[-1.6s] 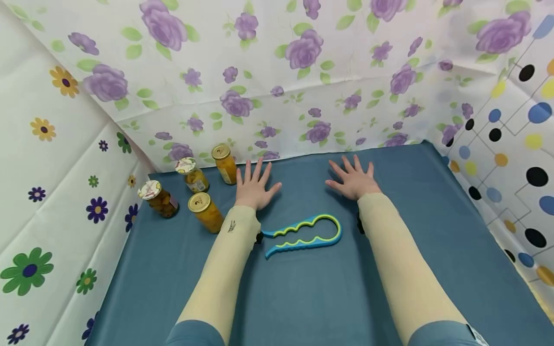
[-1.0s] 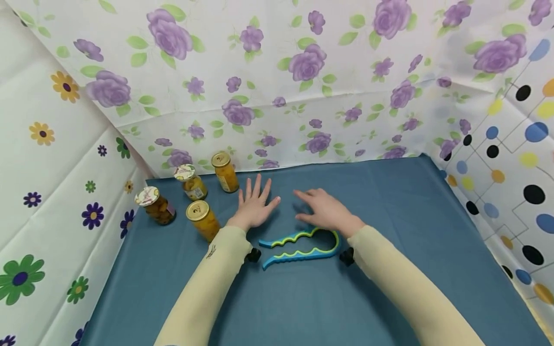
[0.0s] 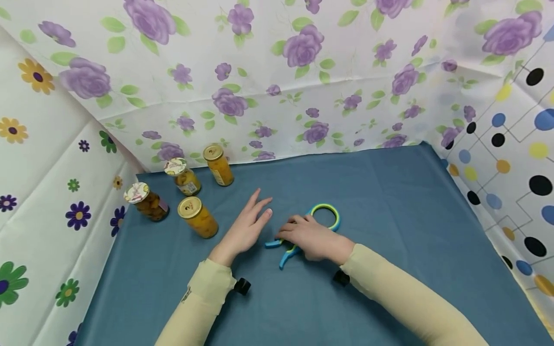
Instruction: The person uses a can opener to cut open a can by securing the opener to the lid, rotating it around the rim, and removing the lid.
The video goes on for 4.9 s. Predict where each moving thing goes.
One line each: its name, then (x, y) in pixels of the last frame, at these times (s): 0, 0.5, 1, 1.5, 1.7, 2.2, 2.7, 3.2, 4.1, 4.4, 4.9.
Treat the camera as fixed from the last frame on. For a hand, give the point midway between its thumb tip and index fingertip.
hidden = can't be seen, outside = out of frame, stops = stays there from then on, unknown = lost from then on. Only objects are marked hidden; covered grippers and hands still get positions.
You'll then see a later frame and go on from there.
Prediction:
blue and green jar opener: (306, 233) (311, 224) (312, 219) (312, 220) (312, 220) (312, 220) (316, 223) (319, 227) (331, 219) stops
left hand: (269, 204) (268, 205) (267, 206) (266, 210) (266, 212) (261, 217) (247, 223) (216, 230) (181, 222) (191, 219) (203, 213)
right hand: (284, 239) (300, 243) (303, 258) (319, 234) (325, 232) (326, 230) (332, 230) (342, 227) stops

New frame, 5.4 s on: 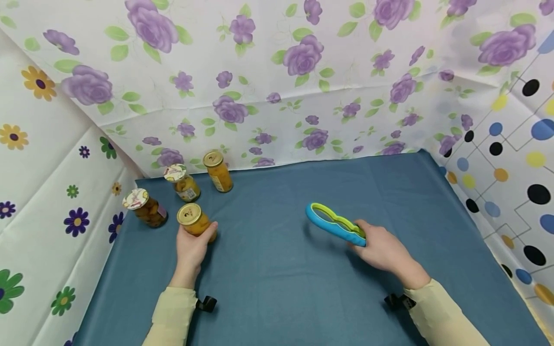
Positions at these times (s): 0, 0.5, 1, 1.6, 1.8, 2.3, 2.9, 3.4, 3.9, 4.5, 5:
blue and green jar opener: (336, 224) (338, 222) (342, 217) (315, 202) (296, 209) (281, 223) (279, 224) (278, 227) (275, 231) (279, 242) (279, 249)
glass jar of orange fruit: (197, 223) (197, 223) (197, 223) (255, 230) (276, 237) (285, 239) (285, 239) (283, 242) (280, 245) (286, 256) (287, 260)
gold jar lid: (189, 213) (189, 214) (188, 213) (253, 219) (276, 228) (286, 227) (286, 228) (284, 230) (281, 233) (287, 244) (289, 247)
left hand: (206, 219) (205, 218) (207, 217) (264, 228) (283, 232) (292, 236) (292, 234) (289, 237) (288, 239) (294, 261) (298, 262)
right hand: (344, 234) (345, 234) (348, 224) (327, 207) (314, 212) (301, 222) (296, 229) (295, 235) (296, 236) (303, 240) (303, 232)

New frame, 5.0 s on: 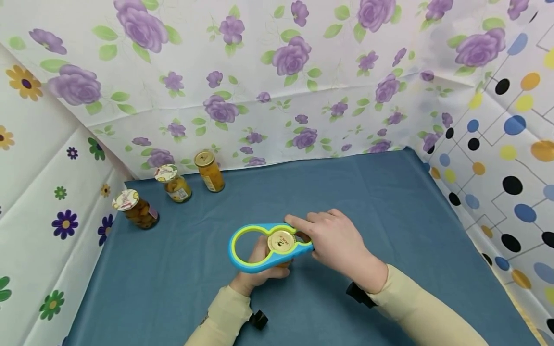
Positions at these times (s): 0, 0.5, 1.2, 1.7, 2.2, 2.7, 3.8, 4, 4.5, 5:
blue and green jar opener: (271, 245) (278, 243) (346, 200) (387, 188) (392, 190) (388, 197) (381, 200) (379, 201) (338, 201) (305, 211)
glass jar of orange fruit: (280, 256) (282, 257) (299, 224) (322, 194) (333, 187) stops
gold jar lid: (281, 242) (288, 240) (353, 202) (394, 191) (399, 191) (395, 200) (388, 203) (386, 203) (345, 204) (312, 211)
left hand: (290, 257) (292, 258) (308, 226) (326, 195) (334, 190) (334, 192) (333, 191) (322, 184) (280, 192) (293, 208)
right hand: (295, 228) (304, 236) (364, 210) (400, 205) (406, 206) (407, 211) (400, 211) (396, 212) (354, 209) (317, 209)

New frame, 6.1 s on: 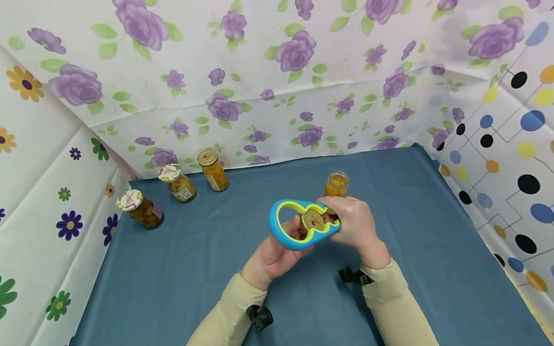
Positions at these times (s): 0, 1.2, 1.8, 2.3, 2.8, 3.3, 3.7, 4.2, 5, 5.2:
blue and green jar opener: (305, 224) (302, 226) (306, 226) (310, 217) (327, 207) (345, 198) (354, 192) (355, 189) (384, 204) (381, 205)
gold jar lid: (313, 221) (311, 223) (307, 225) (305, 222) (313, 226) (320, 225) (328, 224) (335, 226) stops
left hand: (303, 217) (306, 218) (304, 216) (302, 210) (309, 217) (319, 220) (328, 219) (336, 223) stops
right hand: (313, 210) (310, 208) (309, 205) (315, 199) (328, 193) (348, 190) (359, 188) (361, 188) (393, 206) (391, 207)

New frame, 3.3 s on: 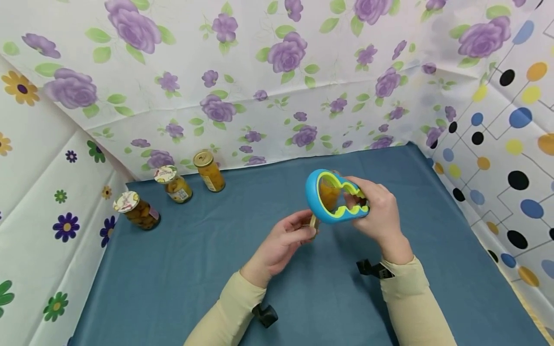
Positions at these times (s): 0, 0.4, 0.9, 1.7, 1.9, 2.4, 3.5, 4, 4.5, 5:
blue and green jar opener: (338, 197) (346, 191) (348, 187) (377, 202) (374, 203) (372, 205) (370, 206) (360, 206) (337, 210) (325, 218)
gold jar lid: (313, 224) (321, 223) (329, 225) stops
left hand: (312, 219) (322, 218) (330, 222) (330, 222) (330, 222) (328, 225) (326, 222) (301, 209) (247, 199) (212, 187)
right hand: (340, 188) (351, 186) (354, 186) (386, 204) (384, 206) (381, 206) (379, 207) (369, 207) (348, 208) (338, 214)

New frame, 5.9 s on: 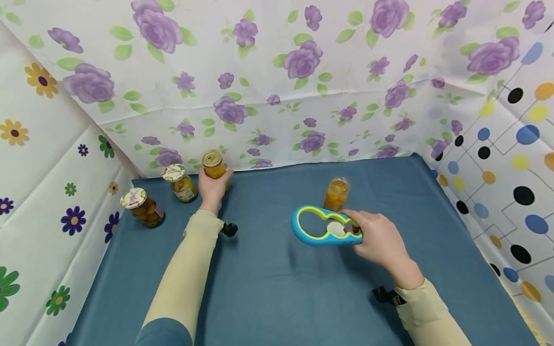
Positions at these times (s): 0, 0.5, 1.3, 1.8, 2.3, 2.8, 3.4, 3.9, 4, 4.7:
blue and green jar opener: (328, 227) (328, 227) (331, 225) (337, 223) (332, 219) (317, 211) (312, 213) (315, 211) (314, 213) (295, 227)
glass jar of orange fruit: (216, 168) (215, 170) (215, 170) (215, 175) (227, 187) (261, 209) (266, 216) (273, 219) (275, 220) (291, 233)
left hand: (220, 167) (221, 170) (220, 170) (220, 174) (233, 187) (268, 208) (275, 217) (281, 221) (283, 223) (297, 231)
right hand: (339, 223) (339, 222) (342, 222) (346, 221) (345, 216) (333, 208) (323, 212) (328, 210) (327, 211) (313, 218)

